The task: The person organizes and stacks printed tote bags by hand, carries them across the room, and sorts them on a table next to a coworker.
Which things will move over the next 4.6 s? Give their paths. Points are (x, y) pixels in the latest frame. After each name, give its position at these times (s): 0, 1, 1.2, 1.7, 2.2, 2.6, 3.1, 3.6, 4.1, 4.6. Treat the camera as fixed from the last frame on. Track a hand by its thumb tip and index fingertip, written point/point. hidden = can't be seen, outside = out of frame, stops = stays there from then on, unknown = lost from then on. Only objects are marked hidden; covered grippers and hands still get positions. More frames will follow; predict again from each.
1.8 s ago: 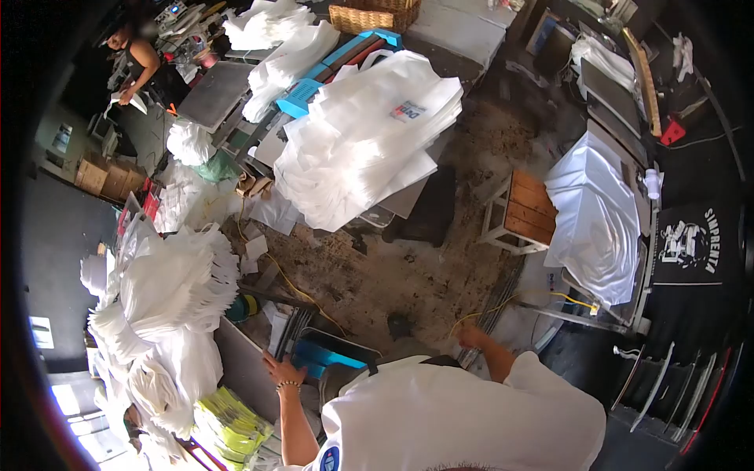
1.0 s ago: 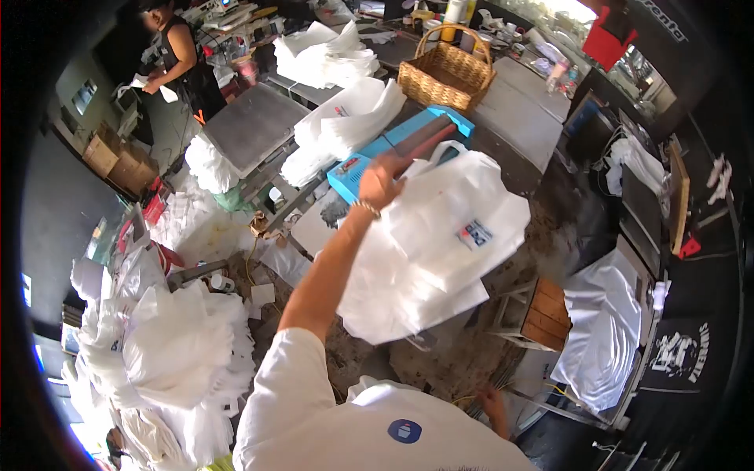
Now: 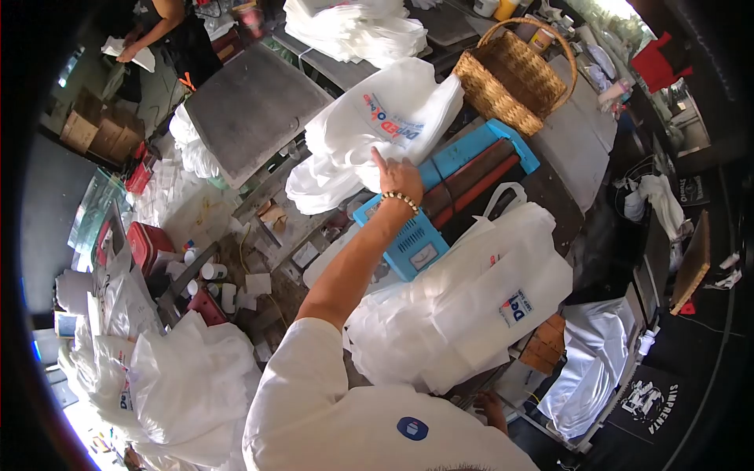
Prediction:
stack of white printed tote bags: (377, 127) (370, 124) (371, 123) (371, 124) (377, 120) (380, 117) (383, 112) (363, 86) (502, 317) (463, 388)
left hand: (417, 176)/(406, 160) (431, 141)/(418, 133) (431, 142)/(417, 133) (437, 147)/(416, 133) (433, 135)/(415, 119) (426, 131)/(410, 116) (412, 122)/(404, 105) (404, 49)/(403, 28) (472, 420)/(518, 411) (439, 463)/(466, 460)
right hand: (480, 394)/(478, 392) (475, 402)/(472, 401) (476, 402)/(472, 402) (472, 406)/(471, 403) (472, 413)/(470, 413) (468, 418)/(464, 416) (466, 417)/(462, 416) (488, 401)/(484, 404) (544, 315)/(494, 321) (524, 369)/(474, 368)

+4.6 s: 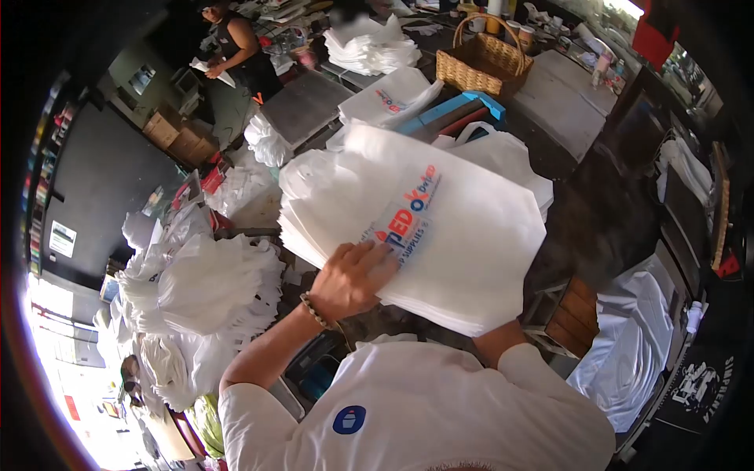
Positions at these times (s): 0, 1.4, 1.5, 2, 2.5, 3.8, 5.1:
stack of white printed tote bags: (412, 224) (380, 250) (382, 251) (284, 223) (333, 67) (470, 195) (460, 206)
left hand: (375, 283)/(391, 257) (357, 319)/(364, 295) (360, 325)/(364, 296) (260, 203)/(261, 198) (356, 47)/(351, 42) (495, 251)/(495, 224) (482, 179)/(484, 170)
right hand: (438, 167)/(406, 180) (394, 234)/(380, 250) (390, 232)/(378, 248) (349, 197)/(369, 191) (452, 206)/(474, 194) (524, 223)/(516, 235) (512, 241)/(505, 241)

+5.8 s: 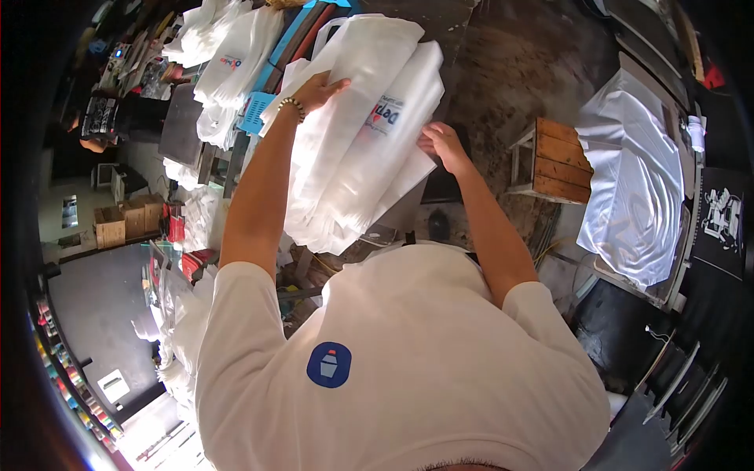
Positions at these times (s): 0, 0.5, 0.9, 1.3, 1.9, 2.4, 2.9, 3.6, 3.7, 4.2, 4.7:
stack of white printed tote bags: (351, 124) (357, 120) (350, 111) (338, 105) (341, 100) (349, 108) (341, 113) (337, 121) (336, 128) (337, 166) (335, 168)
left hand: (350, 81)/(344, 82) (357, 80)/(350, 67) (408, 135)/(394, 98) (367, 107)/(378, 78) (358, 104)/(365, 66) (399, 131)/(414, 113) (395, 135)/(399, 87) (379, 137)/(377, 118) (369, 155)/(372, 133) (366, 208)/(371, 184) (362, 222)/(362, 195)
right hand: (424, 122)/(420, 127) (431, 111)/(421, 126) (421, 117)/(422, 125) (423, 120)/(424, 126) (423, 121)/(424, 127) (424, 119)/(423, 127) (419, 123)/(421, 126) (415, 119)/(415, 117) (410, 140)/(410, 136) (462, 116)/(454, 123) (432, 163)/(447, 130)

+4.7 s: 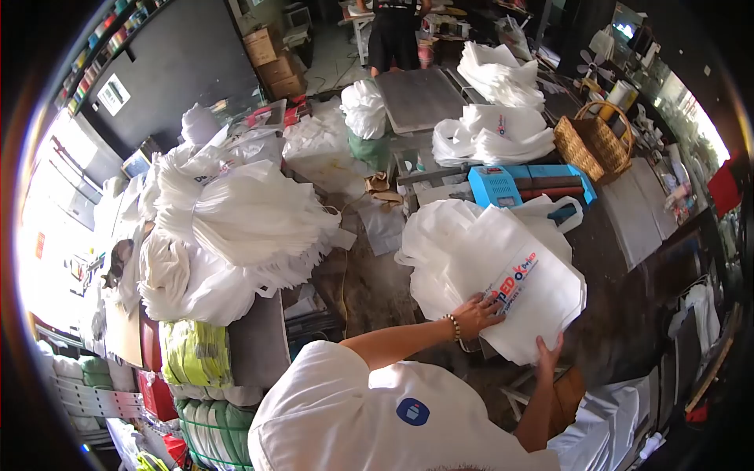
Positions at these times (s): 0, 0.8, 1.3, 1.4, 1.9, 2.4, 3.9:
stack of white printed tote bags: (497, 277) (509, 279) (516, 285) (518, 287) (528, 295) (540, 302) (516, 292)
left hand: (481, 324)/(503, 312) (531, 362)/(534, 339) (533, 360)/(531, 343) (537, 356)/(532, 341) (543, 349)/(543, 340) (555, 299)/(561, 302) (533, 361)/(547, 336)
right hand: (538, 336)/(559, 328) (544, 344)/(556, 333) (541, 348)/(555, 328) (545, 346)/(559, 325) (547, 349)/(562, 336) (554, 352)/(563, 342) (543, 353)/(558, 338)

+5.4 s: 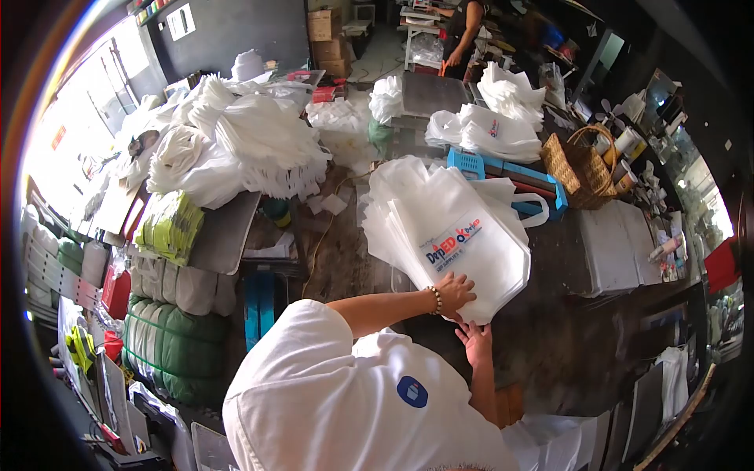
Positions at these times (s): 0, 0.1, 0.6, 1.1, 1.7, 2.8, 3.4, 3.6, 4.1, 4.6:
stack of white printed tote bags: (450, 240) (449, 239) (452, 238) (464, 248) (460, 244) (468, 247) (470, 249) (468, 250) (471, 249) (475, 250)
left hand: (457, 318)/(470, 295) (458, 319)/(469, 296) (476, 307)/(474, 300) (489, 275)/(486, 269) (476, 295)/(483, 297) (483, 269)/(483, 269) (487, 271)/(489, 274) (481, 289)/(483, 291) (483, 293)/(482, 289) (484, 283)/(492, 274)
right hand: (472, 320)/(478, 311) (472, 319)/(478, 310) (474, 319)/(494, 311) (482, 318)/(494, 311) (485, 315)/(487, 312) (485, 317)/(494, 312) (486, 316)/(497, 308) (486, 316)/(500, 308) (486, 316)/(498, 311) (492, 306)/(503, 302)

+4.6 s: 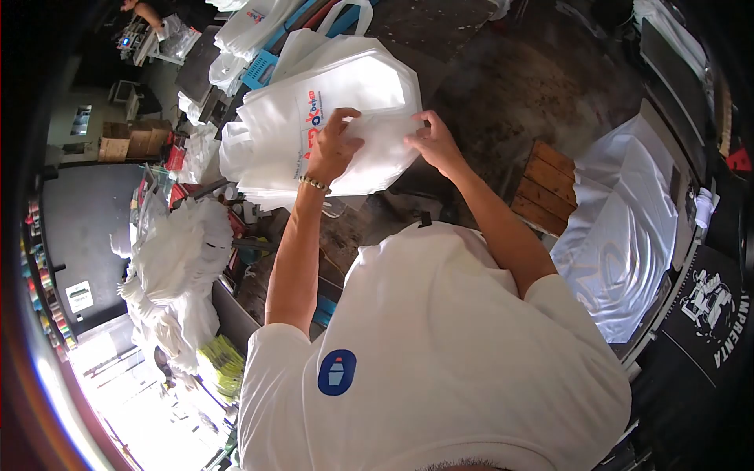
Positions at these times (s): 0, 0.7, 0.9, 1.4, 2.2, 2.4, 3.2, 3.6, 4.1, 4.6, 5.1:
left hand: (361, 138)/(359, 121) (341, 127)/(346, 124) (363, 147)/(366, 142) (370, 150)/(373, 144) (362, 134)/(369, 126) (358, 129)/(365, 119) (378, 142)/(376, 139) (369, 133)/(365, 126) (362, 127)/(370, 119) (370, 131)/(372, 127) (378, 141)/(379, 134)
right hand: (405, 135)/(413, 117) (405, 141)/(406, 133) (405, 142)/(405, 133) (402, 136)/(410, 129) (403, 139)/(409, 124) (401, 138)/(409, 120) (402, 133)/(401, 124) (411, 126)/(422, 116) (412, 132)/(411, 123) (405, 125)/(403, 118) (406, 129)/(405, 125)

